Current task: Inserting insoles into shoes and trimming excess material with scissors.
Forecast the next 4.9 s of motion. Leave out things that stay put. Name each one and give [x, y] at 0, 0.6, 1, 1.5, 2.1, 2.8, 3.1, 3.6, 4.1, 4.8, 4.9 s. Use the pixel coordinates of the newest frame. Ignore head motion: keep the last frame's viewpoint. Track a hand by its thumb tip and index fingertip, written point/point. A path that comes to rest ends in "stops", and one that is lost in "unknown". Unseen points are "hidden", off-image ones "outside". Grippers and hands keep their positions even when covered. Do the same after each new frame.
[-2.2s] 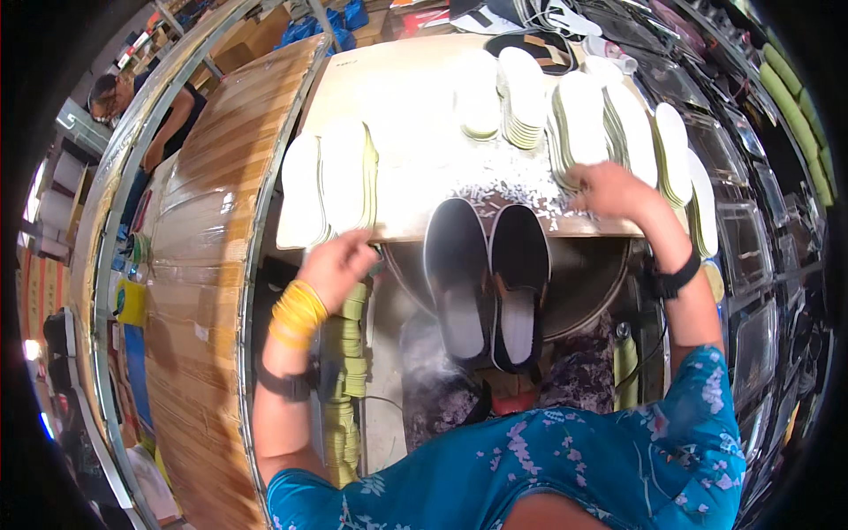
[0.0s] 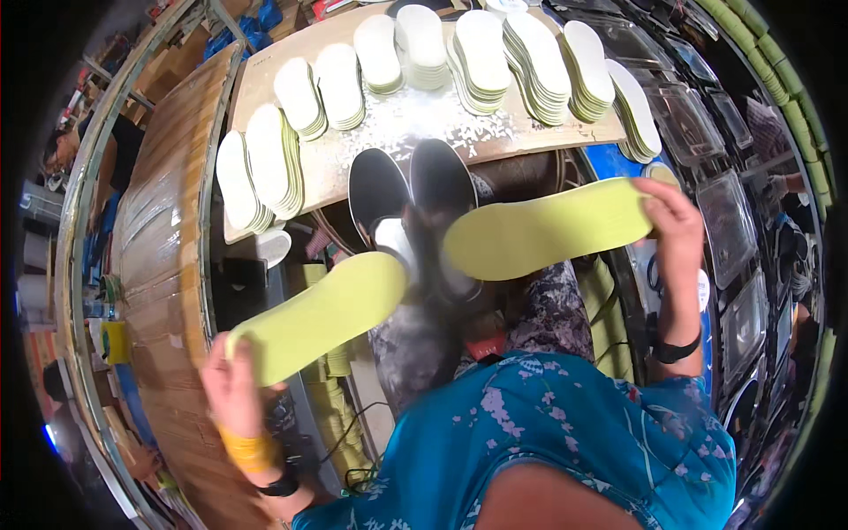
pair of black slip-on shoes: [417, 219] [417, 219] [417, 224] [419, 219] [421, 216] [412, 228] [293, 192] hidden hidden hidden hidden
pair of black slip-on shoes: hidden hidden hidden hidden hidden hidden hidden hidden [759, 370] [743, 369] [746, 359]
white and green insole: [318, 319] [396, 279] [385, 241] [393, 231] hidden hidden hidden hidden hidden hidden hidden
white and green insole: [547, 231] [463, 278] [454, 246] [451, 227] [450, 238] [449, 253] hidden hidden hidden hidden hidden
large metal basin: [497, 192] [497, 192] [497, 192] [497, 192] [497, 192] [497, 192] [451, 210] [433, 202] [475, 202] [468, 197] [469, 208]
left hand: [244, 334]/[259, 336] [404, 335]/[404, 304] [392, 276]/[390, 268] [406, 272]/[401, 264] [401, 271]/[401, 246] [412, 239]/[404, 211] [264, 206]/[265, 200] [212, 122]/[214, 117] [476, 276]/[470, 252] [466, 263]/[445, 258] [469, 267]/[448, 261]
right hand: [644, 201]/[635, 181] [488, 360]/[464, 346] [489, 296]/[464, 290] [466, 282]/[467, 276] [461, 274]/[449, 250] [487, 217]/[474, 180] [537, 218]/[529, 189] [501, 245]/[496, 221] [685, 285]/[687, 272] [735, 387]/[734, 389] [741, 373]/[739, 373]

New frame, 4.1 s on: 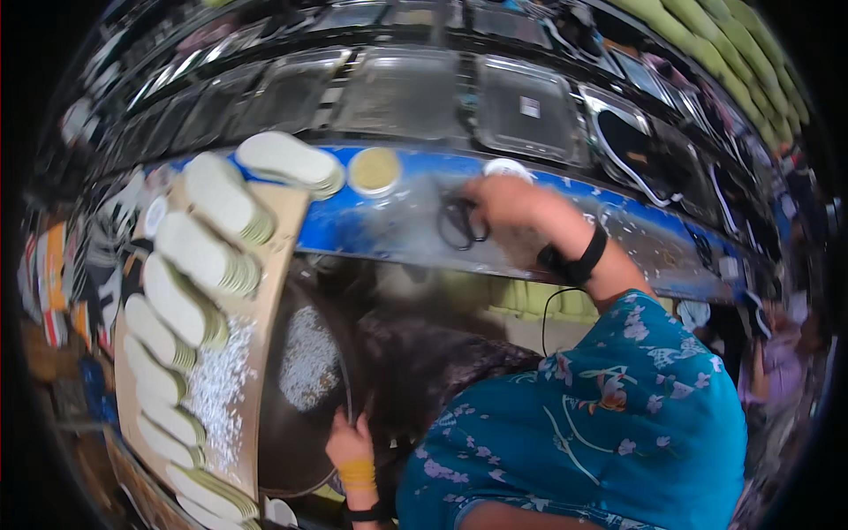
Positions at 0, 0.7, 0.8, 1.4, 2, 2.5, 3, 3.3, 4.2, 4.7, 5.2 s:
pair of black slip-on shoes: [643, 159] [629, 152] [620, 145] [262, 416] [293, 437] [293, 433] [305, 507] [336, 524] [366, 488] [323, 503] [311, 503]
black scissors: [460, 219] [460, 219] [460, 219] [460, 219] [460, 219] [462, 209] [427, 250] [327, 444] [320, 479] [429, 237] [479, 221]
large metal basin: [302, 378] [297, 376] [305, 383] [316, 364] stops
left hand: [362, 416]/[341, 407] [350, 412]/[339, 421] [353, 414]/[342, 421] [342, 449]/[277, 458] [305, 474]/[285, 476] [297, 438]/[295, 452] [319, 523]/[311, 509] outside/[342, 522] [365, 515]/[361, 502] [340, 508]/[343, 494] [342, 528]/[344, 510]
right hand: [491, 209]/[482, 195] [642, 162]/[643, 162] [632, 149]/[631, 150] [343, 386]/[332, 372] [328, 468]/[305, 443] [463, 214]/[471, 191] [428, 253]/[402, 235] [336, 450]/[313, 434] [355, 489]/[322, 465] [422, 244]/[424, 223] [462, 204]/[465, 180]

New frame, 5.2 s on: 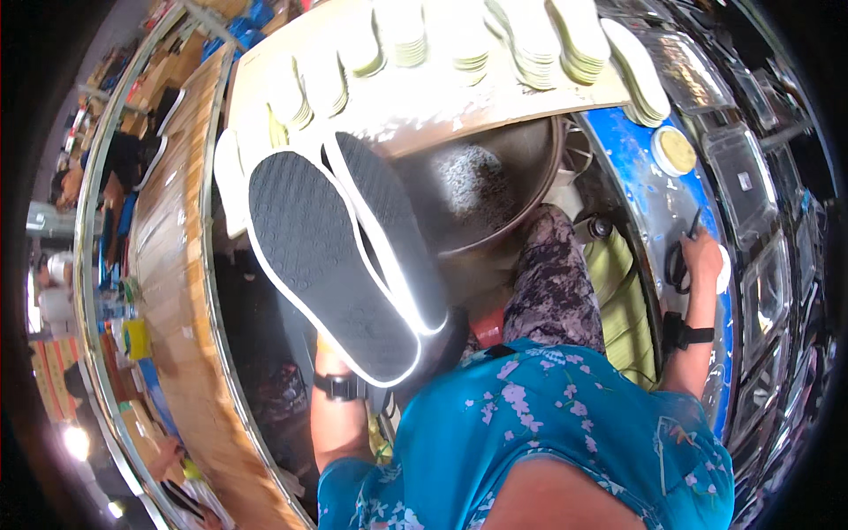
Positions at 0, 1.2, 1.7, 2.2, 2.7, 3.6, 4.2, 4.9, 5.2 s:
pair of black slip-on shoes: [351, 258] [422, 218] [422, 218] [422, 218] [422, 218] [422, 218] [403, 215] [411, 213] [390, 219]
white and green insole: hidden [582, 19] [575, 17] [574, 18] outside [385, 284] [383, 227] [399, 260] hidden
white and green insole: hidden [622, 60] [626, 63] [616, 57] [688, 41] [433, 293] [437, 243] [446, 216] [439, 247]
left hand: [340, 306]/[362, 296] [593, 74]/[581, 47] [596, 70]/[581, 60] [592, 72]/[586, 60] outside [392, 377]/[384, 343] [389, 262]/[386, 260] [411, 247]/[406, 247] [414, 222]/[406, 224]
right hand: [682, 236]/[696, 229] [639, 118]/[636, 105] [658, 119]/[645, 104] [645, 111]/[637, 98] [714, 82]/[717, 71] [459, 375]/[418, 363] [467, 305]/[444, 292] [455, 257]/[447, 232] [456, 207]/[444, 182]

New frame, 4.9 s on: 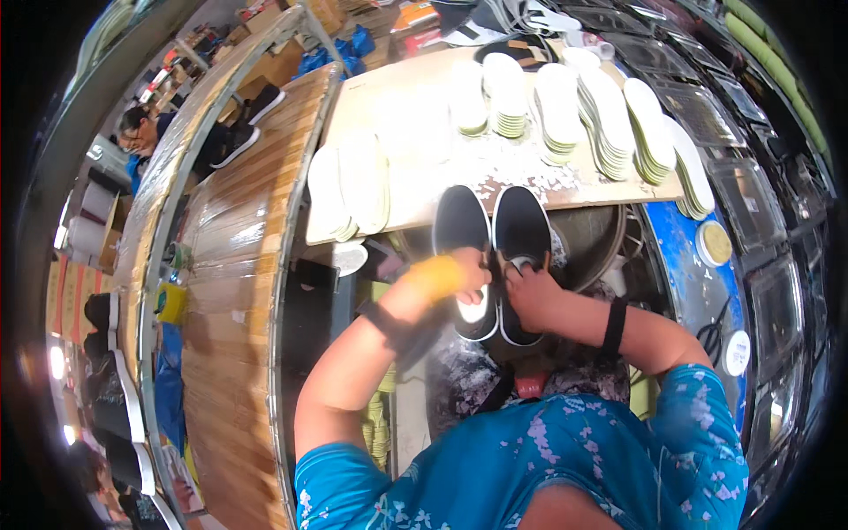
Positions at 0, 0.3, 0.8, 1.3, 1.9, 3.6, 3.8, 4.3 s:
pair of black slip-on shoes: [494, 262] [484, 262] [298, 233] [228, 169] stops
white and green insole: [522, 272] [516, 296] hidden hidden hidden hidden hidden hidden
large metal basin: [576, 245] [576, 245] [519, 252] [508, 262] [532, 245] [511, 252] stops
left hand: [487, 292]/[479, 292] [495, 271]/[486, 272] [274, 234]/[277, 238] [328, 182]/[331, 175] [532, 306]/[527, 290] [454, 216]/[449, 207] [430, 192]/[411, 176] [480, 173]/[467, 155]
right hand: [522, 310]/[519, 287] [544, 264]/[538, 241] [554, 282]/[547, 260] [541, 304]/[538, 289] [745, 364]/[754, 351] [560, 199]/[564, 188] [552, 189]/[567, 169] [510, 171]/[515, 148]

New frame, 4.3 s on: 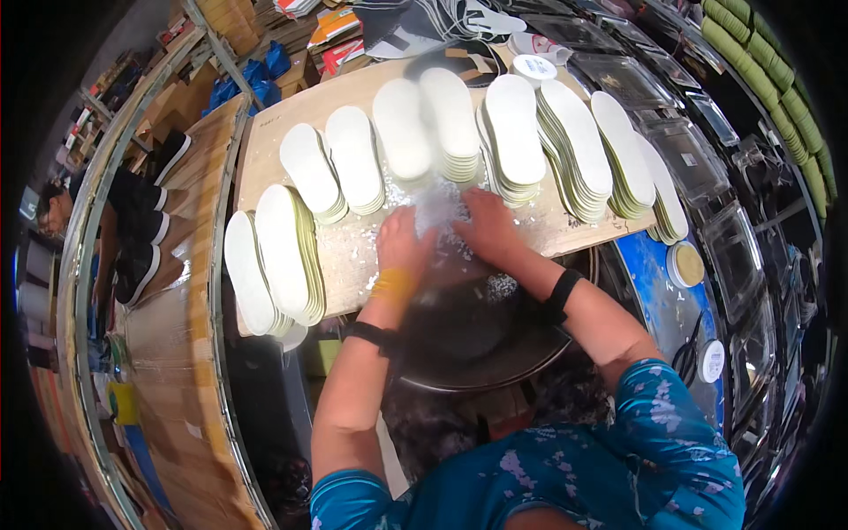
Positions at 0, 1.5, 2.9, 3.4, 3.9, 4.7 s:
left hand: [426, 227]/[408, 205] [425, 277]/[415, 255] [381, 195]/[354, 173] [558, 363]/[540, 339] [528, 349]/[510, 344] [526, 349]/[510, 347]
right hand: [462, 220]/[467, 190] [477, 274]/[473, 253] [696, 337]/[696, 316] unknown

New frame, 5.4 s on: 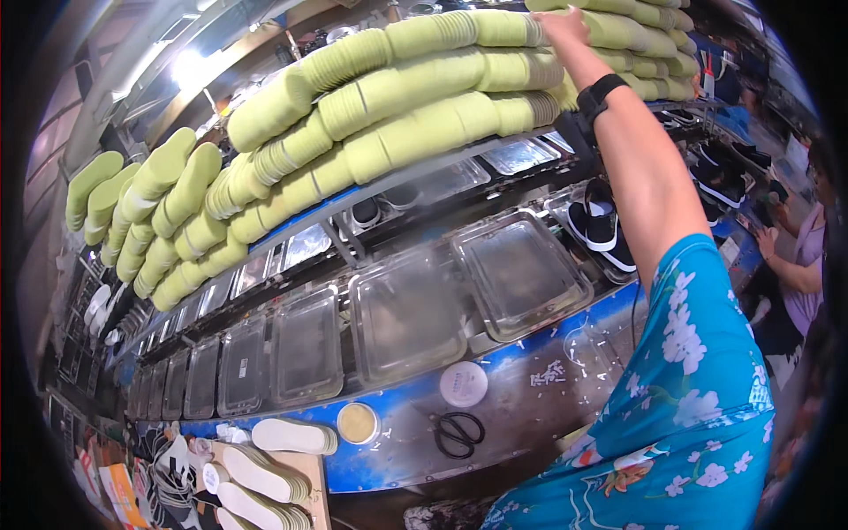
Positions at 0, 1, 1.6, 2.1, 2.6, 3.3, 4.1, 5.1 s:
stack of white and green insoles: [527, 29] [485, 63] outside outside outside outside stops
stack of white and green insoles: [493, 28] [457, 94] outside outside outside hidden hidden outside
right hand: [549, 9]/outside [577, 82]/[555, 68] outside outside outside outside unknown

